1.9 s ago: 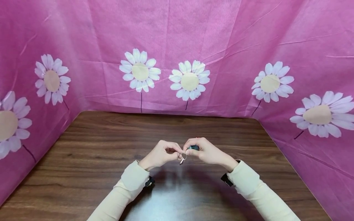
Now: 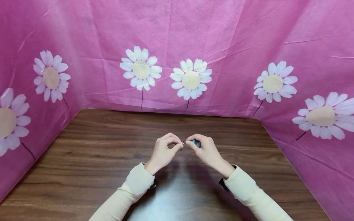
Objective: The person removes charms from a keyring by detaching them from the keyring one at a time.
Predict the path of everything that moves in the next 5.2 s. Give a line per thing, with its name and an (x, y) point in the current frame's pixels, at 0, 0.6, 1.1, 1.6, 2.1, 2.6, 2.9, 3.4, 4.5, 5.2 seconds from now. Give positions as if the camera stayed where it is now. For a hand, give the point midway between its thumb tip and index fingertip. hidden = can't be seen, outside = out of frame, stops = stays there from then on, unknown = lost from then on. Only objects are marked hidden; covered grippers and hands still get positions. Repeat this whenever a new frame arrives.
metal keyring with key: (182, 144) (182, 150) (183, 148) (182, 153) (179, 146) (182, 147) (185, 147) (179, 148) (181, 145) (183, 145)
blue charm with gold ring: (196, 143) (198, 147) (197, 150) (192, 152) (193, 145) stops
right hand: (189, 143) (190, 147) (189, 150) (188, 155) (188, 147) (188, 146) stops

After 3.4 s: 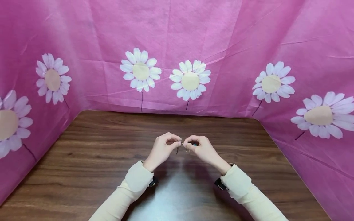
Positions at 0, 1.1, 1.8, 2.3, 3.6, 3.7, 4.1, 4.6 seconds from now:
metal keyring with key: (178, 148) (180, 145) (182, 145) (181, 151) (177, 143) (176, 143) (174, 143) (173, 143)
left hand: (185, 142) (184, 142) (186, 140) (186, 147) (180, 138) (180, 138) (179, 138) (176, 136)
right hand: (187, 146) (188, 146) (188, 144) (188, 152) (191, 146) (193, 145) (201, 139) (200, 142)

